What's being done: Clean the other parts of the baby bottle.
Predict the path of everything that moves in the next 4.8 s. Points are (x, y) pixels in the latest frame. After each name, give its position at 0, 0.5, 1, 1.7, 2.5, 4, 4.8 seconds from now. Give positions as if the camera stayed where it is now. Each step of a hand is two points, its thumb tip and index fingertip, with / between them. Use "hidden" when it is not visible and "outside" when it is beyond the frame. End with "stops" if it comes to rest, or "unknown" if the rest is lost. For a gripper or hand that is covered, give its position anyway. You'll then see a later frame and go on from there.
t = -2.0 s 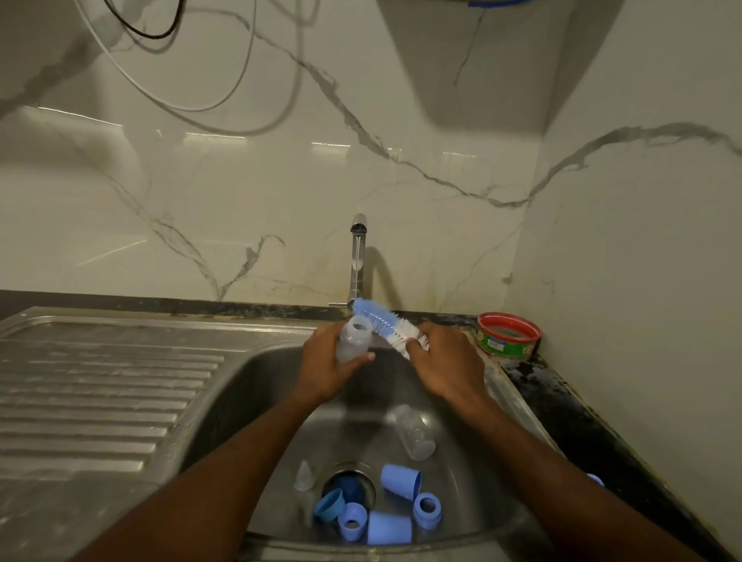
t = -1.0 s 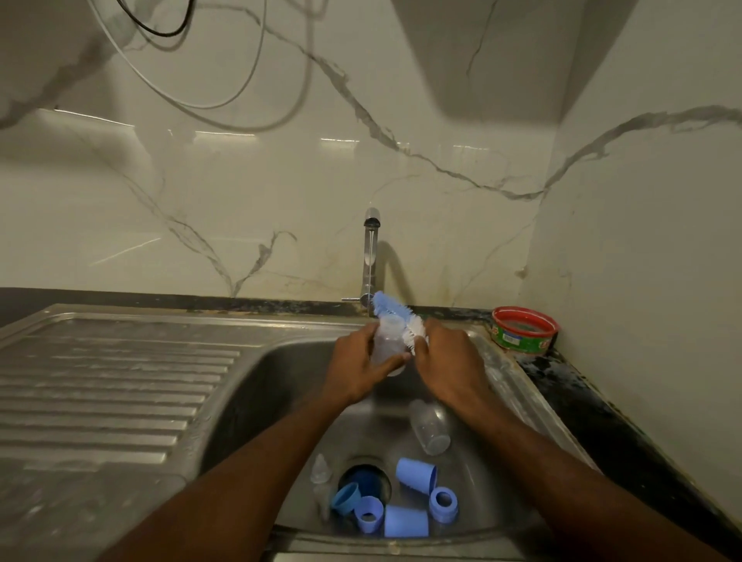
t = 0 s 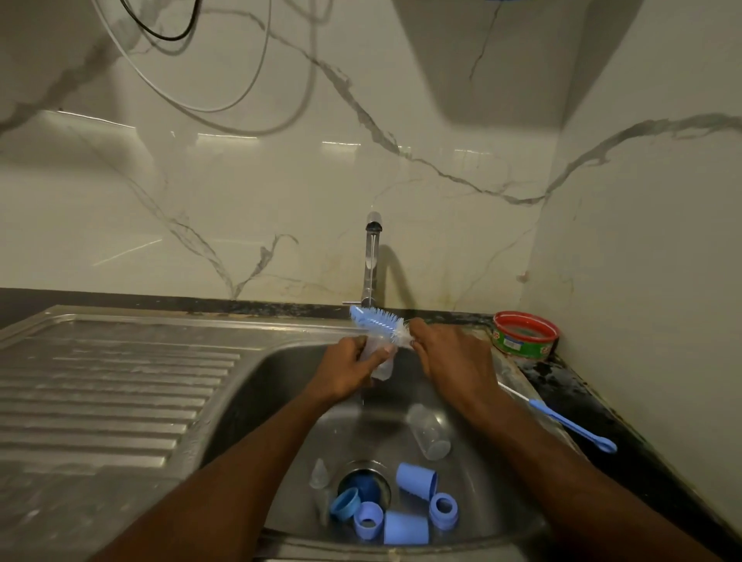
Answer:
small clear baby bottle: (379, 356) (378, 353) (371, 340) (380, 347) (363, 368) (380, 349) (376, 349)
blue and white bottle brush: (386, 323) (386, 325) (404, 324) (406, 322) (420, 336) (415, 351) (397, 351)
left hand: (390, 348)/(383, 347) (393, 362)/(374, 342) (385, 346)/(372, 327) (389, 353)/(377, 338) (351, 365)/(371, 337) (384, 368)/(383, 329) (380, 367)/(380, 330)
right hand: (410, 344)/(408, 324) (406, 347)/(410, 325) (418, 334)/(429, 316) (428, 344)/(437, 325) (438, 336)/(439, 327) (421, 348)/(433, 339) (409, 351)/(415, 352)

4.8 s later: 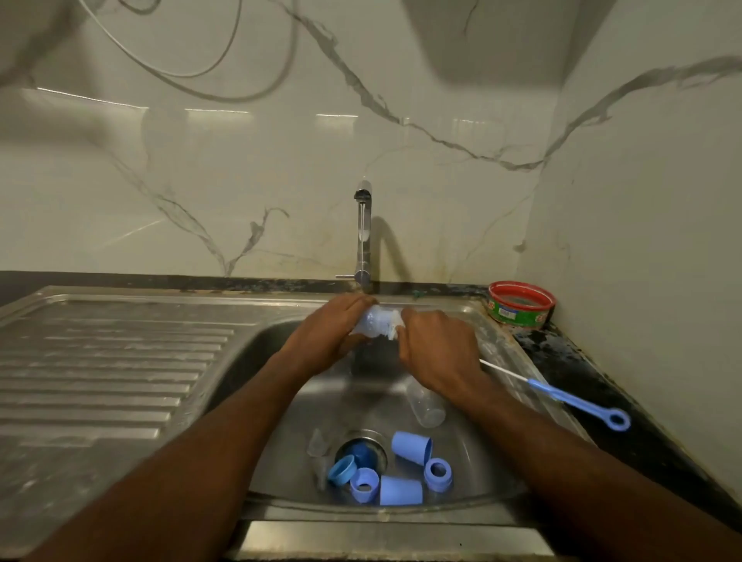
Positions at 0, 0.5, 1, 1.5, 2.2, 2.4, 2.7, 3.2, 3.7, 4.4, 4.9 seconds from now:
small clear baby bottle: (369, 321) (359, 308) (359, 309) (370, 320) (355, 316) (358, 336) (383, 333) (366, 332) (353, 333) (366, 326) (345, 315)
blue and white bottle brush: (390, 322) (391, 314) (394, 314) (399, 326) (392, 322) (382, 336) (401, 328) (384, 330) (380, 336) (395, 329) (384, 321)
left hand: (373, 338)/(373, 302) (363, 328)/(359, 292) (363, 329)/(356, 290) (370, 334)/(372, 300) (367, 333)/(359, 299) (373, 356)/(369, 311) (378, 353)/(390, 312) (389, 356)/(377, 296) (373, 349)/(360, 301) (366, 341)/(373, 304) (350, 325)/(346, 297)
right hand: (402, 321)/(408, 322) (400, 315)/(410, 311) (401, 316)/(413, 309) (405, 325)/(418, 329) (397, 322)/(412, 322) (378, 337)/(386, 319) (414, 323)/(425, 329) (391, 331)/(401, 319) (377, 336)/(386, 318) (397, 323)/(406, 314) (396, 320)/(403, 310)

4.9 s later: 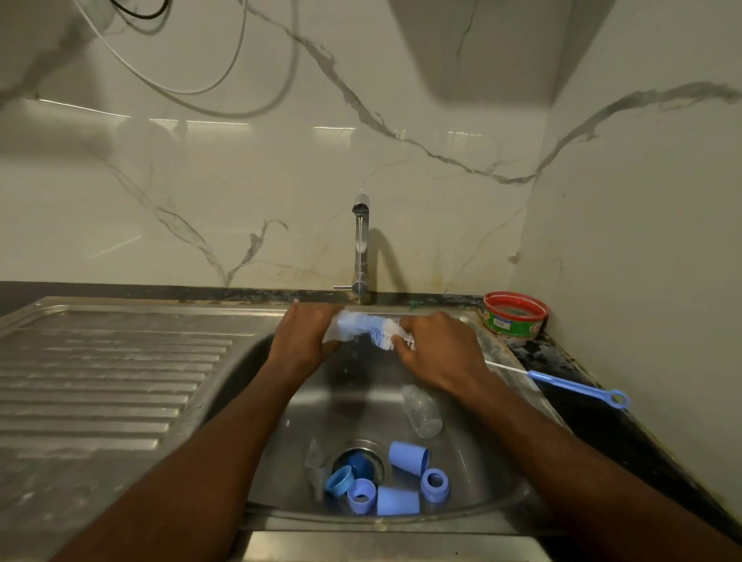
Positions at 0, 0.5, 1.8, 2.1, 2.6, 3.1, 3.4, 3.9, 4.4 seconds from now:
small clear baby bottle: (343, 326) (361, 343) (362, 349) (368, 350) (346, 347) (354, 365) (335, 385) (345, 371) (354, 357)
blue and white bottle brush: (381, 331) (388, 346) (389, 347) (388, 344) (386, 348) (387, 360) (402, 368) (401, 369) (396, 398)
left hand: (348, 336)/(344, 308) (364, 356)/(370, 324) (371, 363)/(369, 322) (380, 379)/(376, 330) (354, 359)/(359, 325) (354, 384)/(357, 347) (327, 384)/(330, 360) (325, 372)/(323, 358) (366, 365)/(349, 340)
right hand: (392, 331)/(400, 321) (387, 344)/(395, 337) (396, 345)/(405, 337) (389, 340)/(398, 324) (398, 342)/(407, 332) (405, 357)/(413, 334) (415, 341)/(421, 336) (429, 350)/(426, 344) (417, 380)/(421, 366)

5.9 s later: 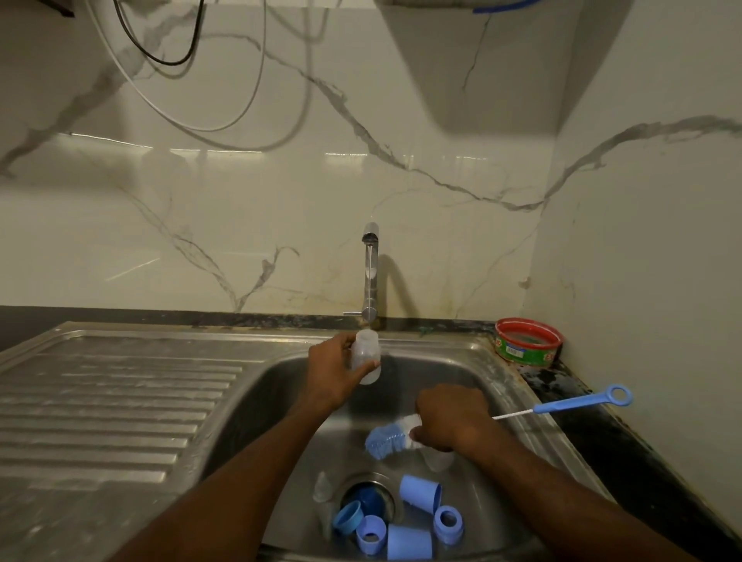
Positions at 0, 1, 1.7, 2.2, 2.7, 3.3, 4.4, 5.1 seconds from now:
small clear baby bottle: (366, 356) (364, 365) (365, 376) (365, 358) (367, 392) (363, 382) (367, 386) (365, 380)
left hand: (376, 363)/(359, 336) (371, 375)/(354, 352) (371, 381)/(358, 357) (377, 373)/(368, 338) (356, 381)/(375, 359) (373, 384)/(356, 364) (376, 380)/(358, 355) (372, 375)/(350, 354)
right hand: (410, 423)/(423, 405) (409, 428)/(421, 407) (410, 427)/(421, 407) (408, 427)/(420, 407) (406, 431)/(420, 415) (406, 432)/(418, 416) stops

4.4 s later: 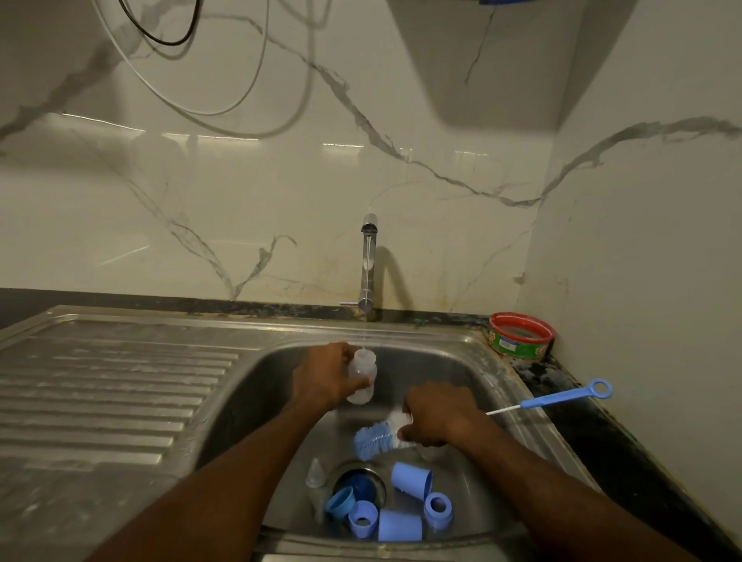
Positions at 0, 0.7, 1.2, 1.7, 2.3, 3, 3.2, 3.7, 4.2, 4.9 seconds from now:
small clear baby bottle: (362, 375) (360, 369) (361, 349) (363, 348) (354, 382) (330, 377) (326, 399) (205, 339) outside outside
blue and white bottle brush: (384, 436) (384, 436) (384, 436) (384, 432) (401, 422) (400, 413) (389, 399) (258, 324) (9, 331) (9, 353)
left hand: (371, 370)/(354, 345) (368, 364)/(346, 344) (368, 358)/(345, 335) (373, 356)/(360, 327) (370, 397)/(358, 359) (342, 398)/(325, 354) (339, 412)/(322, 366) (221, 359)/(197, 314) outside outside
right hand: (397, 423)/(407, 407) (397, 425)/(411, 411) (398, 426)/(410, 409) (401, 423)/(413, 408) (421, 408)/(429, 394) (423, 398)/(429, 389) (421, 391)/(425, 388) (285, 324)/(302, 319) (53, 327)/(69, 321) (50, 345)/(62, 336)

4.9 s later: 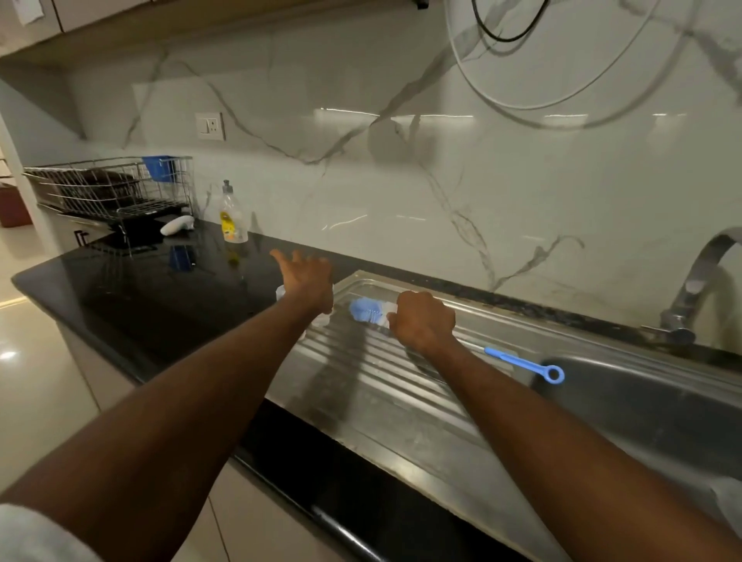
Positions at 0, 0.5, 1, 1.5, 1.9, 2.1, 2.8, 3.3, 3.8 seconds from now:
blue and white bottle brush: (373, 312) (447, 324) (681, 415) outside outside outside outside outside outside
small clear baby bottle: outside outside outside outside outside outside (721, 499) (713, 418) (721, 391)
left hand: (331, 308)/(317, 270) (421, 330)/(409, 289) (619, 410)/(600, 367) (677, 487)/(670, 461) (735, 512)/outside outside (695, 504)/(673, 460) (702, 437)/(672, 400) (718, 402)/(687, 381)
right hand: (398, 312)/(400, 306) (477, 332)/(480, 325) (721, 434)/(723, 430) outside outside outside outside outside outside

